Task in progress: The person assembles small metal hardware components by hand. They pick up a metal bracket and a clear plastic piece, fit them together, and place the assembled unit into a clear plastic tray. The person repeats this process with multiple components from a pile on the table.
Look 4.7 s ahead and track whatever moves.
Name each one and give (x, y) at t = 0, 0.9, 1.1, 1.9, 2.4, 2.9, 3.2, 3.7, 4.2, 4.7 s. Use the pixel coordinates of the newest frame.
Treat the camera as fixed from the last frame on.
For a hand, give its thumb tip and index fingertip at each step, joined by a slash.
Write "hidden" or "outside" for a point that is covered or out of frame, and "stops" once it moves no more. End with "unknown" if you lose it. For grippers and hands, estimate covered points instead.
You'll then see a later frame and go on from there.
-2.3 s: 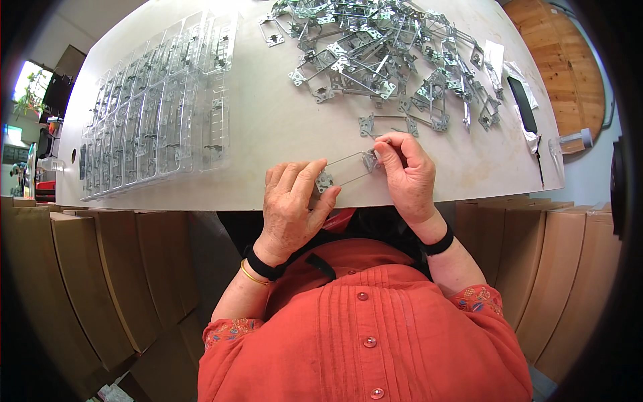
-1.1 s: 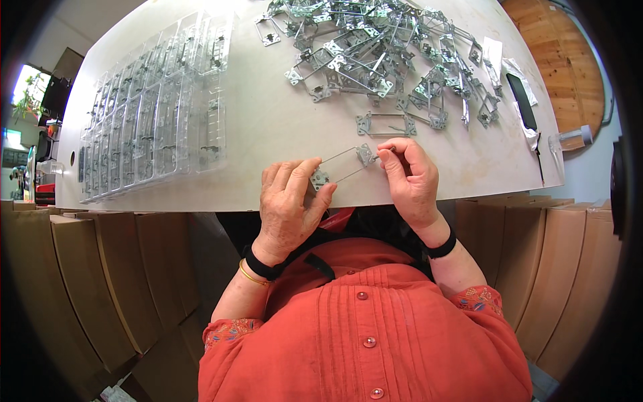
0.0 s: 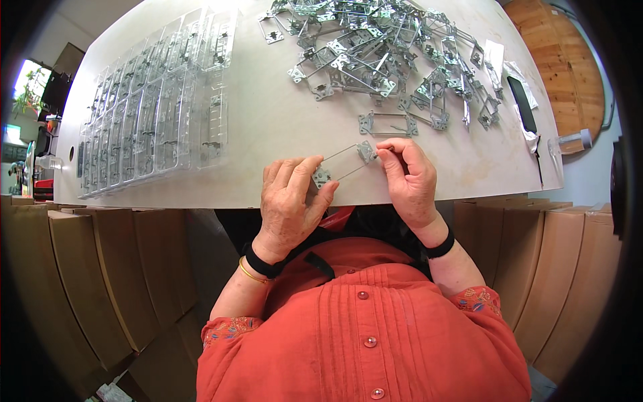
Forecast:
metal frame bracket: (344, 164) (343, 163) (343, 163) (344, 163) (338, 160) (338, 158) (337, 155) (336, 153) (311, 143) (320, 147)
small thin metal pin tool: (379, 155) (376, 155) (375, 155) (374, 165) (365, 174) (359, 175) (357, 179) (356, 181) (361, 175) (373, 159)
left hand: (330, 183)/(321, 158) (330, 183)/(320, 158) (330, 183)/(320, 158) (321, 169)/(321, 142) (312, 151)/(299, 140) (335, 153)/(318, 148) (349, 151)/(325, 143) (348, 154)/(332, 155) (324, 151)/(317, 155) (324, 164)/(321, 162)
right hand: (380, 153)/(383, 148) (378, 152)/(382, 149) (377, 152)/(383, 149) (374, 156)/(378, 153) (368, 169)/(374, 167) (364, 175)/(369, 171) (361, 181)/(367, 175) (360, 183)/(365, 176) (366, 171)/(369, 166) (372, 162)/(378, 158)

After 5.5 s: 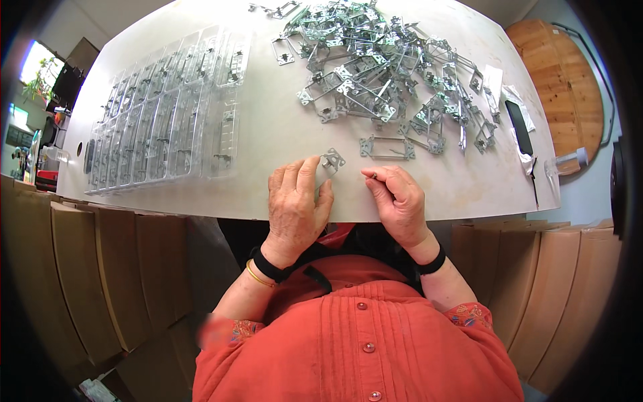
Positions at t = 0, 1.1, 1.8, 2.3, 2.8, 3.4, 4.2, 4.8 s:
metal frame bracket: (323, 170) (350, 187) (351, 188) (352, 187) (352, 187) (352, 186) (347, 182) (343, 179)
left hand: (323, 184)/(316, 156) (344, 201)/(345, 174) stops
right hand: (369, 182)/(368, 172) (374, 171)/(376, 162) (372, 172)/(378, 167) (372, 171)/(377, 166) stops

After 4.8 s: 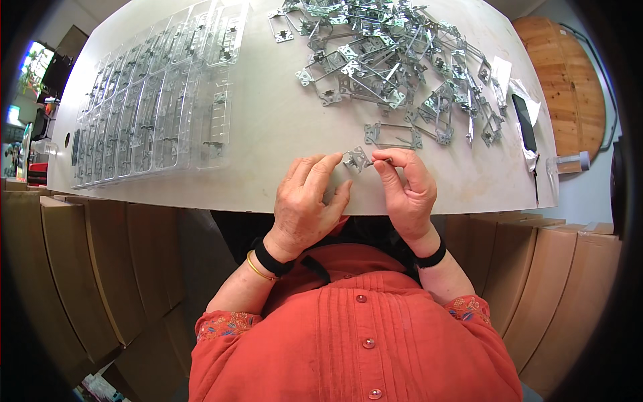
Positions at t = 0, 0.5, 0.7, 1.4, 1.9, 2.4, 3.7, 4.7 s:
metal frame bracket: (346, 168) (346, 167) (347, 165) (348, 168) (349, 167) (351, 166) (359, 161) (314, 156)
left hand: (341, 183)/(339, 155) (341, 183)/(340, 154) (343, 183)/(340, 154) (347, 182)/(343, 154) (349, 182)/(344, 153) (349, 183)/(344, 154) (354, 179)/(349, 148) (330, 168)/(308, 140)

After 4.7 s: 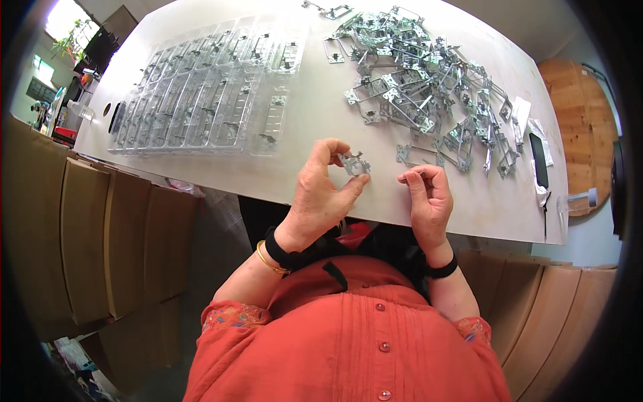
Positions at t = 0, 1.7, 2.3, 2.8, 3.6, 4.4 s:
metal frame bracket: (352, 165) hidden hidden (243, 96) stops
left hand: (364, 178)/(349, 150) (210, 103)/(208, 110) (226, 94)/(224, 103) (237, 99)/(231, 109) (217, 110)/(225, 100) (229, 115)/(235, 108)

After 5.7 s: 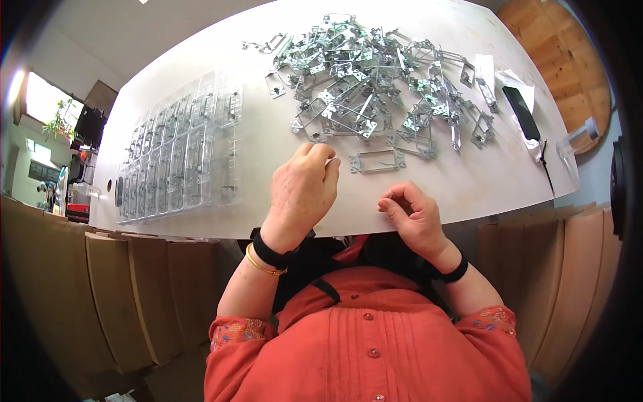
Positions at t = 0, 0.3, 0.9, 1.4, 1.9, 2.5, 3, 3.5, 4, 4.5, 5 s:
metal frame bracket: (377, 160) (378, 161) (338, 187) (339, 191) (340, 204) (334, 201) (333, 195) (343, 197) stops
small thin metal pin tool: (382, 209) (387, 208) (388, 208) (390, 202) (393, 198) (397, 198) (393, 193) (382, 191) (385, 183) (379, 181) (380, 181)
left hand: (334, 162)/(328, 156) (360, 159)/(347, 159) (315, 188)/(307, 186) (337, 221)/(325, 187) (335, 236)/(331, 210) (323, 207)/(322, 197) (327, 203)/(319, 185) (334, 215)/(325, 190) (334, 217)/(328, 192) stops
right hand: (380, 203)/(384, 200) (388, 203)/(392, 201) (389, 203)/(394, 200) (391, 197)/(396, 195) (393, 190)/(398, 189) (398, 193)/(402, 192) (392, 196)/(394, 192) (383, 193)/(381, 185) (384, 186)/(382, 177) (375, 184)/(377, 178) (376, 184)/(377, 177)

